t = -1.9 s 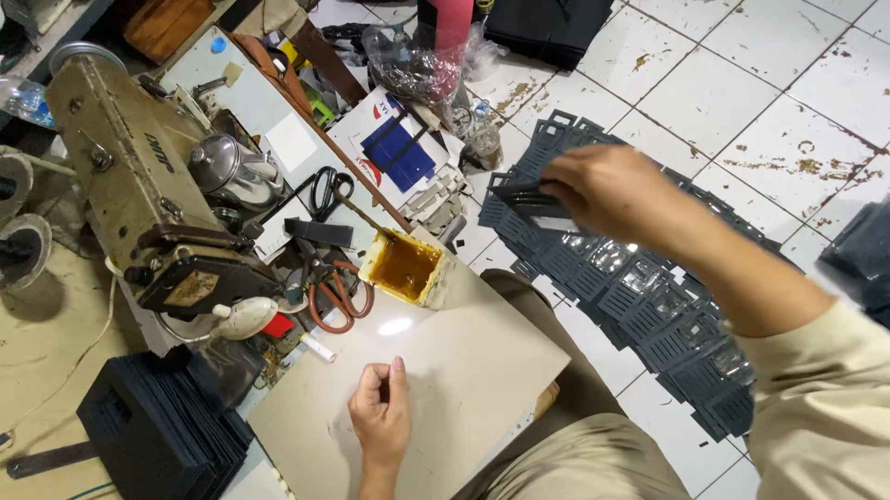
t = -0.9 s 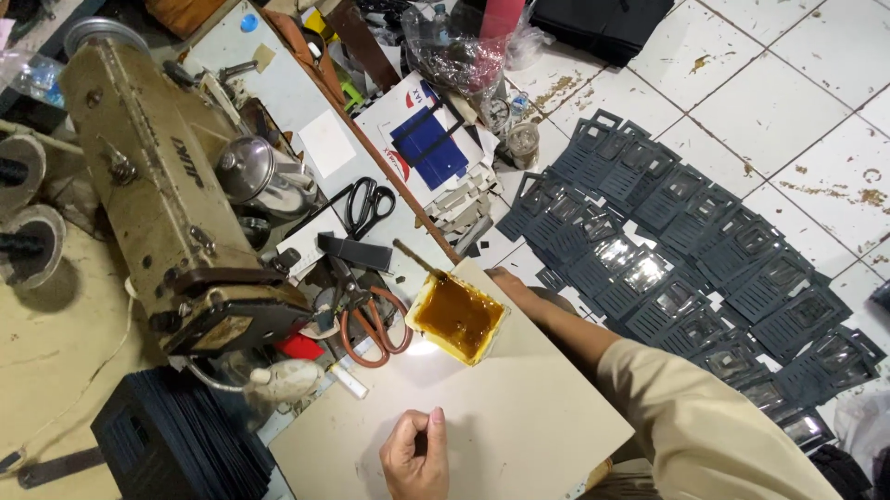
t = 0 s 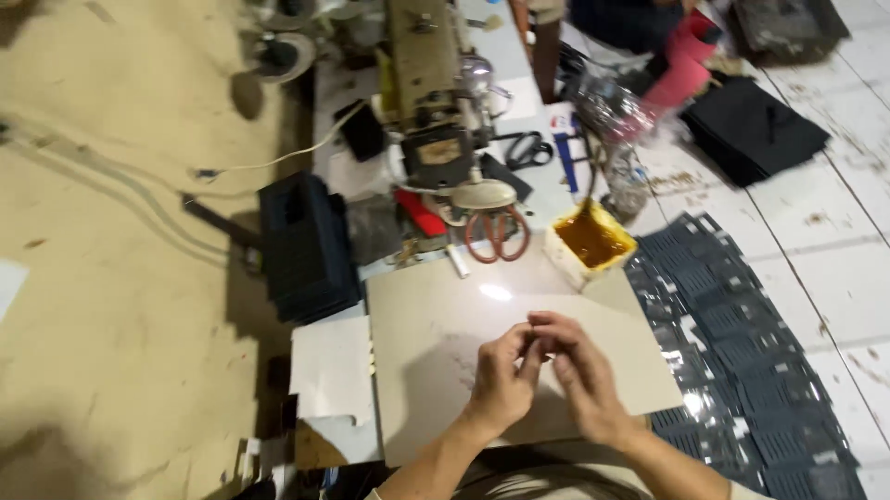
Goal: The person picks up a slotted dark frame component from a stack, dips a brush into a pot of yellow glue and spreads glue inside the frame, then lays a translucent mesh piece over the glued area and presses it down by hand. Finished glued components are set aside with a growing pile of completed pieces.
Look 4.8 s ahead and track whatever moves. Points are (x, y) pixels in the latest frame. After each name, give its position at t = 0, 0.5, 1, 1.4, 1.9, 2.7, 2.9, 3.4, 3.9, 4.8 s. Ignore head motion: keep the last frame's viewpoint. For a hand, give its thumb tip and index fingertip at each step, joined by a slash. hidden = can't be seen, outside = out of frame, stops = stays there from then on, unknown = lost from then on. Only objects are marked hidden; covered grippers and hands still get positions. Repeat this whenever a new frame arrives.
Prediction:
dark slotted frame with open window: (292, 239) (292, 239) (318, 244) (294, 251) (462, 372) (460, 371) (459, 370) (453, 356) (443, 360) (440, 357)
small white glue applicator stick: (458, 261) (458, 261) (480, 260) (518, 293) (593, 231) (604, 234) (607, 237) (681, 221) (463, 329) (467, 358)
left hand: (545, 342)/(548, 333) (400, 323)/(402, 350) (342, 287)/(320, 257) (287, 264)/(285, 253) (419, 379)/(431, 387) (410, 392)/(398, 365) (424, 383)/(378, 349) (452, 394)/(394, 353) (453, 394)/(416, 361) (452, 392)/(417, 361)
right hand: (556, 354)/(540, 332) (473, 307)/(476, 272) (494, 278)/(485, 266) (517, 302)/(503, 284) (600, 222)/(603, 203) (605, 221)/(603, 202) (606, 226)/(602, 207) (689, 232)/(674, 217) (475, 326)/(468, 314) (483, 359)/(470, 344)

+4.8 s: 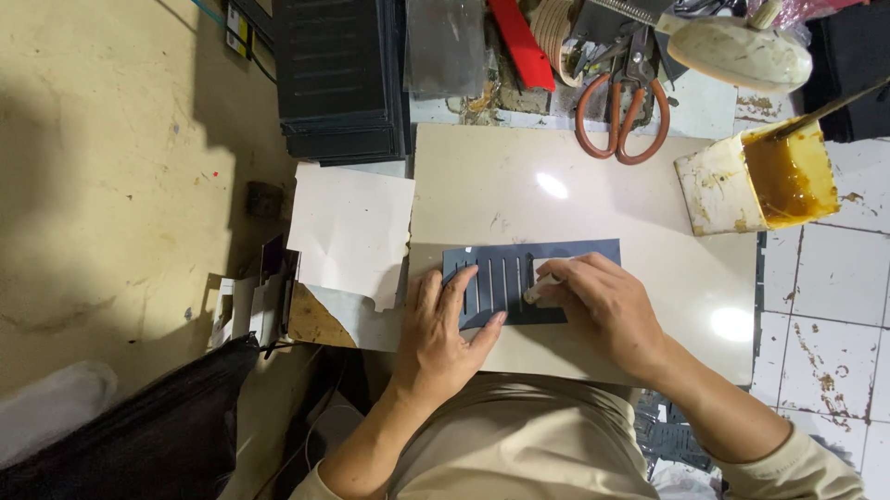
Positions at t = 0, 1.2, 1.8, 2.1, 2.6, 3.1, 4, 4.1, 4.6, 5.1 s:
dark slotted frame with open window: (526, 283) (540, 278) (520, 265) (517, 263) (517, 251) stops
small white glue applicator stick: (542, 287) (639, 278) (557, 272) (540, 272) (567, 315) (553, 314) (554, 285) (528, 274) (475, 273) (472, 274)
left hand: (500, 317)/(470, 267) (494, 242)/(457, 157) (471, 233)/(425, 175) (474, 234)/(425, 174) (467, 204)/(428, 150) (469, 206)/(427, 150) (564, 320)/(559, 286) (540, 305)/(534, 275) (481, 282)/(483, 261) (474, 281)/(474, 258)
right hand: (552, 291)/(546, 269) (655, 287)/(648, 261) (572, 278)/(568, 262) (555, 280)/(547, 263) (566, 320)/(553, 309) (557, 307)/(568, 286) (600, 317)/(572, 255) (565, 336)/(562, 268) (566, 394)/(550, 293) (567, 400)/(553, 310)

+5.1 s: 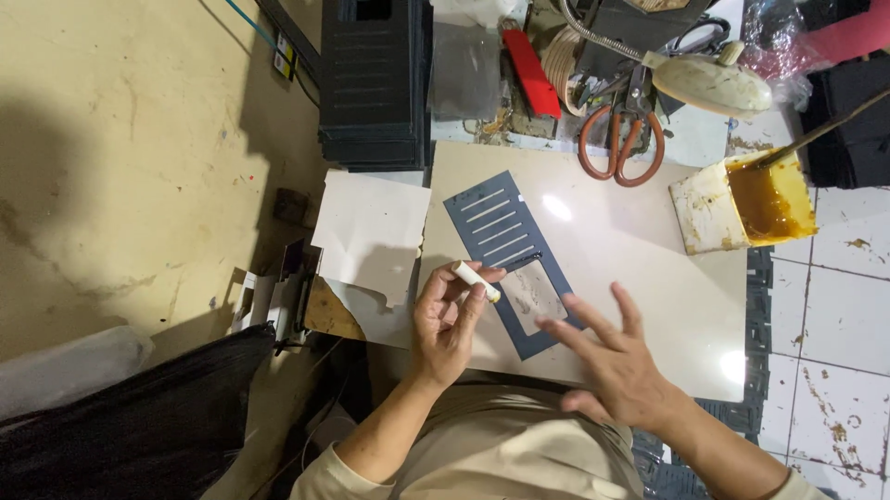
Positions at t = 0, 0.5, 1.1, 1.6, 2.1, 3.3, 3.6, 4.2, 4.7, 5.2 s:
dark slotted frame with open window: (513, 264) (513, 264) (513, 264) (513, 264) (513, 264) (517, 269) (511, 269) (532, 297) (533, 285) (534, 287)
small white glue applicator stick: (477, 282) (478, 280) (482, 283) (484, 284) (488, 290) (791, 257) (791, 258) (597, 277) (796, 208) (767, 212)
left hand: (479, 288)/(480, 268) (480, 288)/(477, 269) (483, 288)/(481, 275) (486, 292)/(485, 278) (490, 295)/(489, 284) (496, 221)/(467, 185) (483, 239)/(456, 213) (522, 330)/(506, 240) (518, 234)/(509, 186) (519, 231)/(512, 196)
right hand: (560, 404)/(550, 320) (536, 363)/(544, 277) (549, 371)/(554, 293) (552, 374)/(568, 289) (558, 223)/(580, 162) (808, 262)/(832, 230) (810, 258)/(821, 239) (618, 270)/(605, 248) (820, 209)/(829, 176) (771, 212)/(781, 187)

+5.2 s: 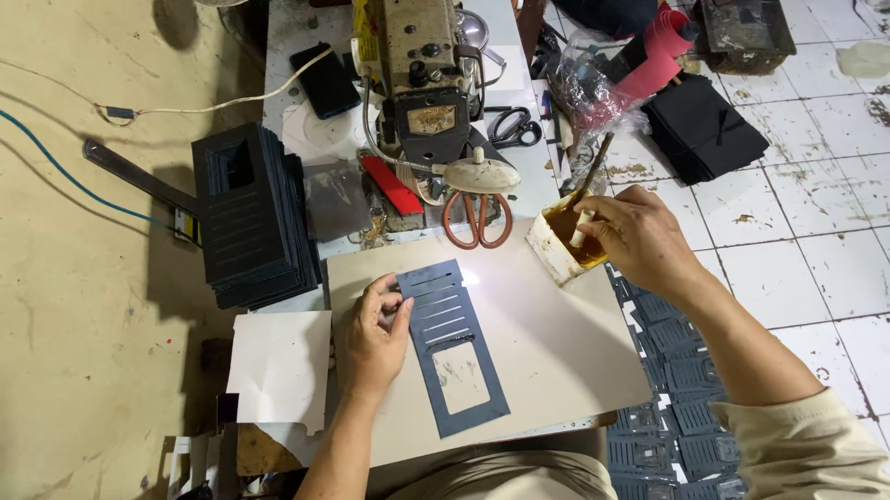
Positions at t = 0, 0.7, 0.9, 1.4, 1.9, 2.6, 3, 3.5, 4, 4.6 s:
dark slotted frame with open window: (452, 346) (451, 341) (452, 338) (457, 329) (455, 328) (450, 323) (451, 323) (451, 318) (467, 324) (471, 319)
small white glue applicator stick: (583, 226) (609, 243) (651, 231) (468, 325) (438, 324) (444, 357) (451, 385) (492, 371) (434, 355) (426, 371)
left hand: (409, 304)/(393, 277) (410, 305)/(386, 269) (408, 304)/(386, 267) (418, 301)/(393, 264) (418, 303)/(394, 262) (417, 299)/(391, 261) (417, 300)/(391, 261) (421, 276)/(417, 258) (399, 320)/(397, 295) (407, 393)/(402, 369)
right hand: (584, 226)/(583, 205) (612, 224)/(605, 208) (667, 215)/(657, 187) (486, 323)/(474, 304) (444, 323)/(441, 311) (455, 359)/(441, 342) (459, 389)/(445, 375) (501, 378)/(491, 359) (449, 357)/(431, 343) (439, 381)/(416, 364)

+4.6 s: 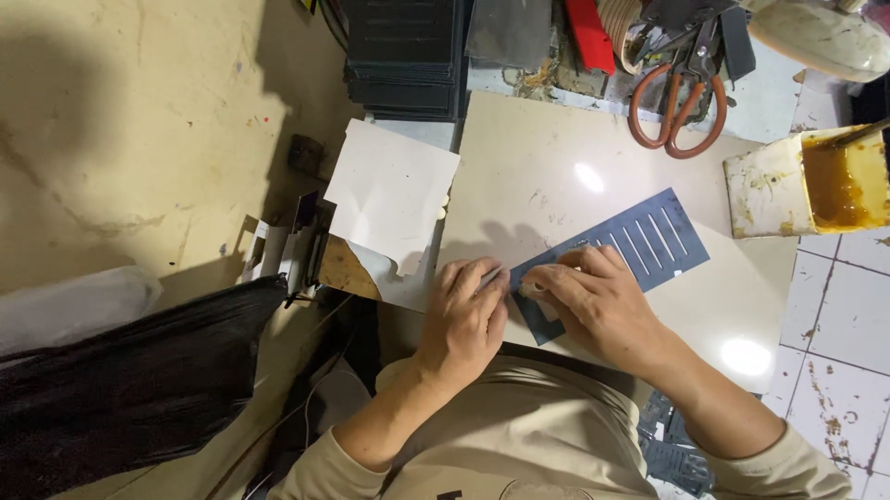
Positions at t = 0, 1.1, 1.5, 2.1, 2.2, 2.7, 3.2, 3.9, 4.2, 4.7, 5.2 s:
dark slotted frame with open window: (612, 253) (607, 261) (604, 265) (718, 409) (650, 403) (589, 303) (578, 295) (576, 285) (572, 286) (569, 285) (566, 279)
small white glue applicator stick: (535, 287) (547, 301) (554, 333) (832, 181) (825, 173) (818, 189) (850, 205) (666, 227) (559, 194) (549, 204) (548, 254)
left hand: (500, 299)/(504, 272) (504, 289)/(497, 274) (502, 289)/(496, 274) (627, 377)/(684, 371) (652, 319)/(698, 314) (594, 218)/(612, 197) (542, 329)/(539, 303) (559, 363)/(552, 323) (555, 362)/(545, 325) (552, 357)/(540, 325) (550, 352)/(538, 319)
right hand: (543, 303)/(530, 276) (561, 315)/(550, 295) (568, 347)/(556, 319) (882, 196)/outside (869, 184)/(885, 160) (870, 191)/(884, 164) outside (696, 240)/(703, 211) (572, 192)/(572, 172) (558, 203)/(555, 181) (559, 259)/(547, 234)

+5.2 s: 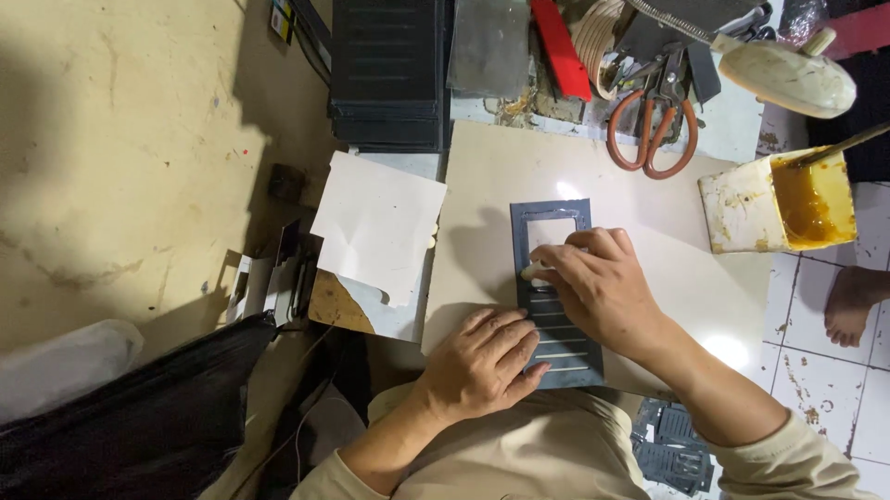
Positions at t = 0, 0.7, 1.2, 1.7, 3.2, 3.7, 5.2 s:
dark slotted frame with open window: (556, 296) (562, 298) (557, 290) (607, 323) (572, 282) stops
small white glue applicator stick: (537, 269) (673, 194) (608, 143) (610, 152) stops
left hand: (544, 369)/(530, 337) (542, 395)/(526, 388) (539, 381)/(526, 397) (562, 397)/(589, 364) (521, 17)/(522, 18) (514, 18)/(515, 13) (542, 2)/outside
right hand: (548, 276)/(536, 253) (706, 220)/(716, 216) (618, 201)/(621, 156) (624, 194)/(634, 164) (643, 229)/(647, 216) (639, 231)/(643, 218) (635, 231)/(639, 220)

